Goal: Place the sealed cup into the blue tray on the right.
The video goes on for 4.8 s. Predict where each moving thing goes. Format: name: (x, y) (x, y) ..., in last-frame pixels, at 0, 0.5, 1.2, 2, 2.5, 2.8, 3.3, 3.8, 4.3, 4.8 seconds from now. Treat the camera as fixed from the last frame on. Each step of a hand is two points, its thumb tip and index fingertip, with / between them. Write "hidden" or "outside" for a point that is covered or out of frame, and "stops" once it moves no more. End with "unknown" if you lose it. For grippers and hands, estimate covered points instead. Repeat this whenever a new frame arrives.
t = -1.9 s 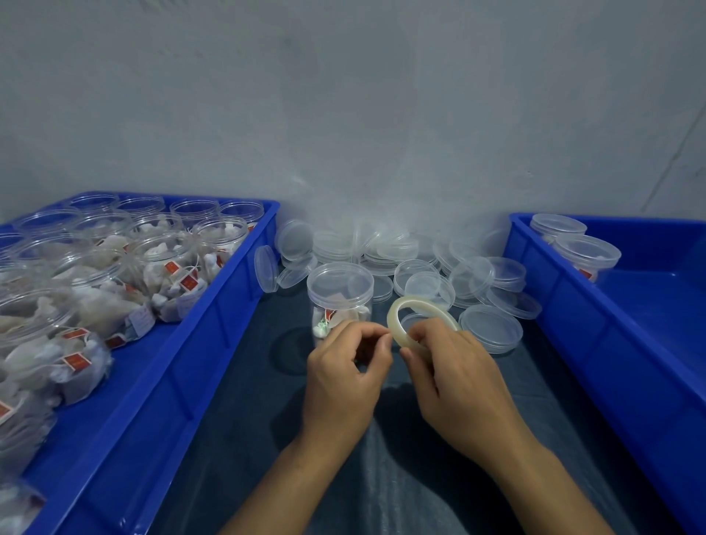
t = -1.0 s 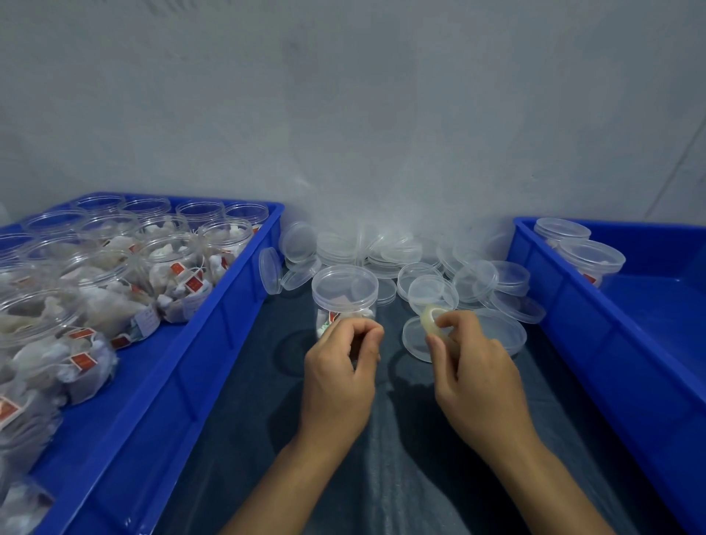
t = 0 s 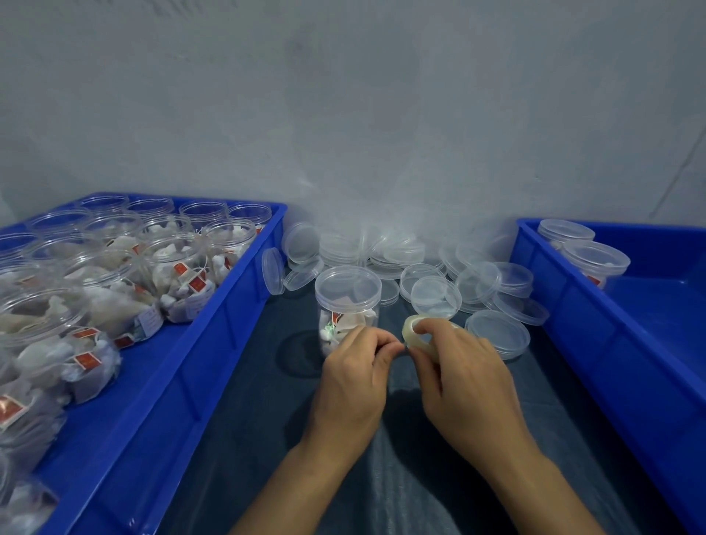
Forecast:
clear lidded cup of tea bags: (349, 310) (349, 310) (375, 335) (378, 336) (379, 340) (381, 344) (378, 350) (372, 354) (379, 361) (382, 367)
roll of clear tape: (430, 336) (436, 353) hidden hidden (451, 351) (451, 351) (447, 354) (435, 344) (440, 344) (445, 344)
left hand: (393, 341)/(394, 349) (396, 339)/(397, 342) (399, 353)/(367, 265) (404, 364)/(384, 269) (405, 363)/(386, 271) (425, 355)/(393, 284) (416, 334)/(388, 303) (404, 328)/(372, 299) (405, 329)/(374, 307) (411, 332)/(382, 311)
right hand: (416, 355)/(421, 336) (416, 352)/(405, 345) (426, 343)/(421, 341) (428, 343)/(433, 353) (423, 339)/(443, 325) (420, 343)/(449, 319) (416, 343)/(441, 316) (433, 341)/(432, 305) (444, 337)/(448, 307) (443, 338)/(446, 311)

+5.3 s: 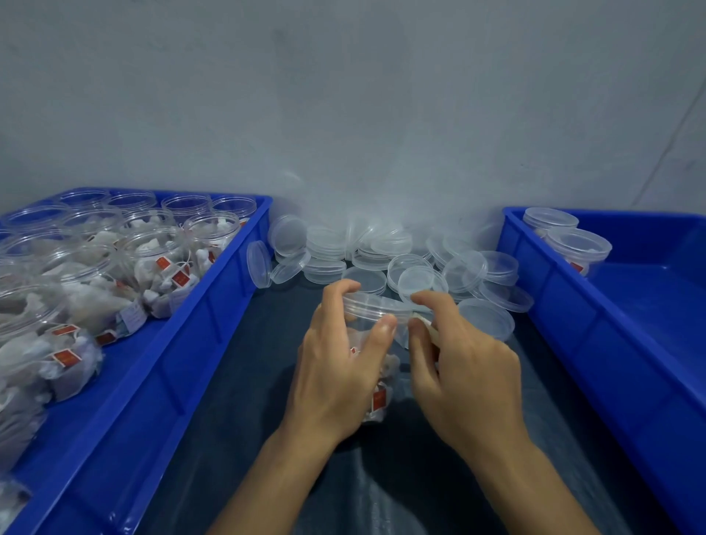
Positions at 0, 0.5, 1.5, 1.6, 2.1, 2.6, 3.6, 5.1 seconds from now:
clear lidded cup of tea bags: (365, 353) (363, 364) (372, 368) (368, 366) (359, 367) (363, 371) (362, 362) (359, 347)
left hand: (386, 319)/(366, 290) (364, 310)/(355, 302) (362, 307)/(346, 294) (356, 300)/(347, 302) (363, 301)/(349, 296) (351, 299)/(362, 303) (391, 318)/(356, 299) (387, 310)/(347, 302)
right hand: (418, 321)/(416, 300) (427, 318)/(423, 305) (426, 322)/(416, 326) (419, 322)/(414, 334) (405, 328)/(394, 306) (407, 327)/(394, 308) (425, 327)/(402, 308) (415, 329)/(395, 307)

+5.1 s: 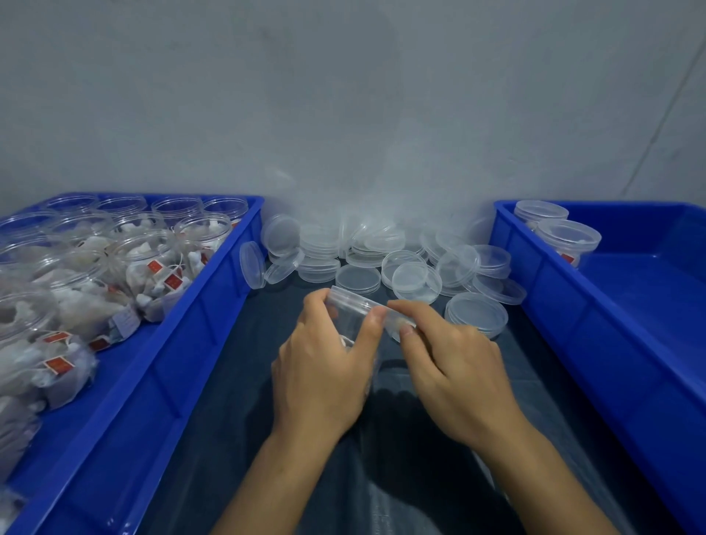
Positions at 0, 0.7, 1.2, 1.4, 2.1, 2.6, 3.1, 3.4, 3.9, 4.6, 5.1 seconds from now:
clear lidded cup of tea bags: (353, 344) (358, 359) (359, 357) (358, 350) (357, 358) (364, 361) (362, 343) (359, 353) (362, 360) (352, 341) (359, 361)
roll of clear tape: (413, 332) (419, 337) (424, 340) (422, 339) hidden hidden hidden hidden (436, 341) (416, 346) (415, 340)
left hand: (380, 306)/(340, 299) (366, 297)/(351, 306) (378, 311)/(347, 300) (382, 313)/(356, 302) (370, 306)/(353, 305) (374, 309)/(356, 297) (399, 319)/(349, 282) (380, 309)/(356, 299) (375, 314)/(353, 299) (389, 316)/(342, 287) (359, 304)/(349, 301)
right hand: (407, 324)/(388, 303) (405, 322)/(397, 300) (401, 325)/(388, 302) (399, 324)/(388, 303) (408, 324)/(397, 300) (409, 327)/(393, 310) (410, 330)/(390, 305) (411, 324)/(397, 306) (408, 326)/(402, 316) (419, 324)/(398, 316) (412, 323)/(394, 312)

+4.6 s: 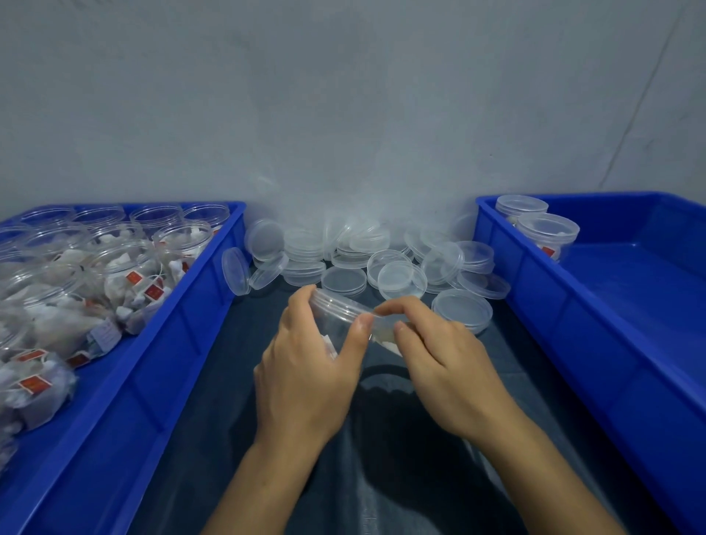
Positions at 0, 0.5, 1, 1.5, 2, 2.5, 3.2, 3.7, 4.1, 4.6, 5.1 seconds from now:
clear lidded cup of tea bags: (333, 344) (341, 364) (342, 363) (338, 353) (335, 359) (341, 360) (327, 357) (335, 365) (337, 362) (330, 360) (337, 366)
roll of clear tape: (398, 346) (397, 340) (397, 333) (396, 327) (398, 322) (407, 338) (392, 328) (398, 334) (402, 335) (396, 325) (408, 338)
left hand: (368, 318)/(323, 290) (338, 307)/(330, 304) (348, 311)/(323, 296) (359, 314)/(321, 290) (336, 307)/(326, 301) (342, 310)/(327, 295) (336, 303)/(315, 296) (326, 298)/(327, 309) (364, 312)/(335, 297) (349, 307)/(314, 279) (337, 301)/(336, 297)
right hand: (400, 325)/(380, 317) (393, 323)/(376, 313) (382, 321)/(378, 320) (386, 325)/(370, 298) (386, 319)/(378, 303) (384, 321)/(378, 309) (384, 328)/(373, 313) (376, 324)/(374, 311) (381, 324)/(379, 318) (390, 331)/(373, 302) (385, 324)/(375, 306)

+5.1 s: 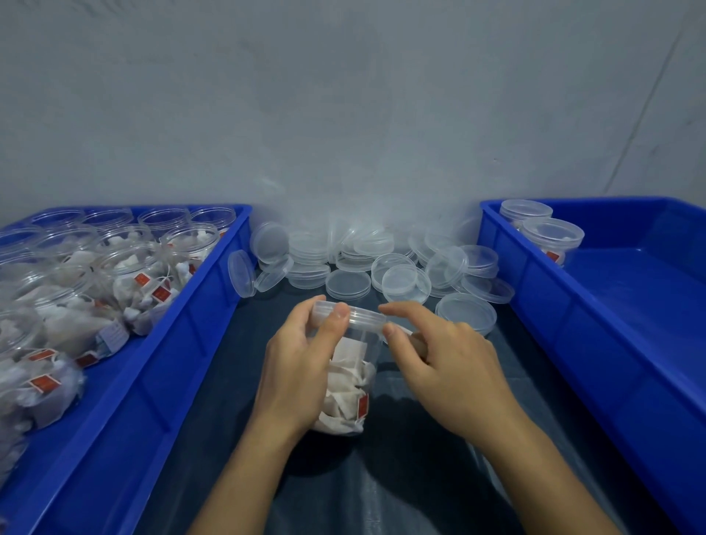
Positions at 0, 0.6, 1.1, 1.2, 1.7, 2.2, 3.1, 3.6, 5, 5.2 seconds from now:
clear lidded cup of tea bags: (342, 368) (345, 369) (346, 371) (345, 371) (348, 372) (342, 367) (341, 354) (339, 357) (335, 365) (335, 367)
roll of clear tape: (413, 342) (407, 340) (411, 342) (413, 346) (414, 351) hidden hidden (410, 355) stops
left hand: (343, 304)/(341, 300) (378, 320)/(327, 294) (362, 314)/(337, 296) (360, 314)/(339, 298) (379, 327)/(338, 315) (393, 335)/(327, 296) (384, 337)/(324, 281) (386, 337)/(337, 304) (384, 342)/(337, 317) (382, 341)/(338, 322)
right hand: (389, 327)/(379, 309) (387, 329)/(378, 313) (394, 326)/(407, 331) (391, 326)/(412, 344) (388, 325)/(417, 363) (399, 336)/(413, 360) (388, 335)/(415, 369) (389, 338)/(414, 365) (388, 338)/(415, 370) (386, 337)/(421, 370)

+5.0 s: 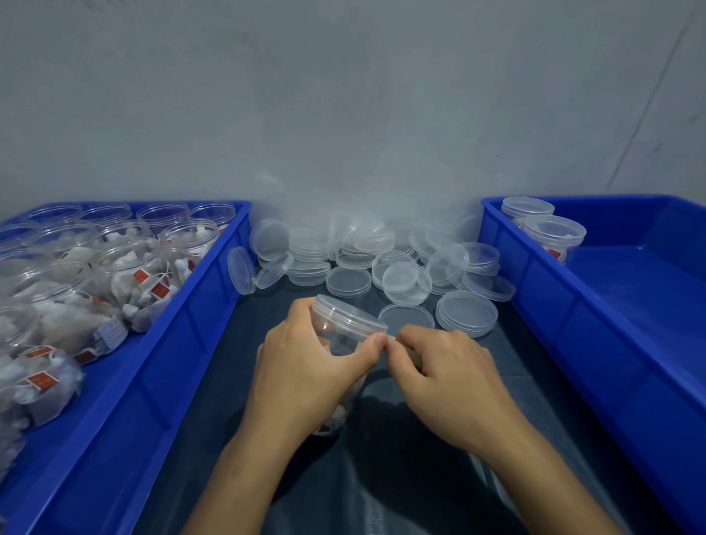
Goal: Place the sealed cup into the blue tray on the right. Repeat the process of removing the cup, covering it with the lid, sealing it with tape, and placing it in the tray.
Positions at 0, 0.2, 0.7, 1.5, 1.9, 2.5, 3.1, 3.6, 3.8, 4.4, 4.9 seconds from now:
clear lidded cup of tea bags: (336, 363) (337, 365) (307, 358) (352, 373) (361, 375) (365, 379) (371, 381) (390, 370) (422, 338) (590, 213) (605, 225)
roll of clear tape: (410, 355) (414, 356) (436, 334) (407, 371) (418, 382) stops
left hand: (386, 340)/(338, 314) (384, 338)/(340, 319) (310, 304)/(360, 333) (360, 307)/(347, 326) (372, 319)/(364, 323) (353, 306)/(361, 325) (346, 304)/(367, 326) (356, 303)/(395, 313) (383, 305)/(388, 282) (569, 236)/(578, 212) (595, 251)/(600, 214)
right hand: (390, 336)/(417, 368) (388, 334)/(423, 367) (452, 311)/(480, 347) (385, 391)/(403, 394) (421, 311)/(393, 283) (396, 328)/(373, 293) (389, 330)/(372, 298) (373, 319)/(374, 300) (389, 296)/(402, 262) (577, 162)/(599, 142) (611, 174)/(627, 171)

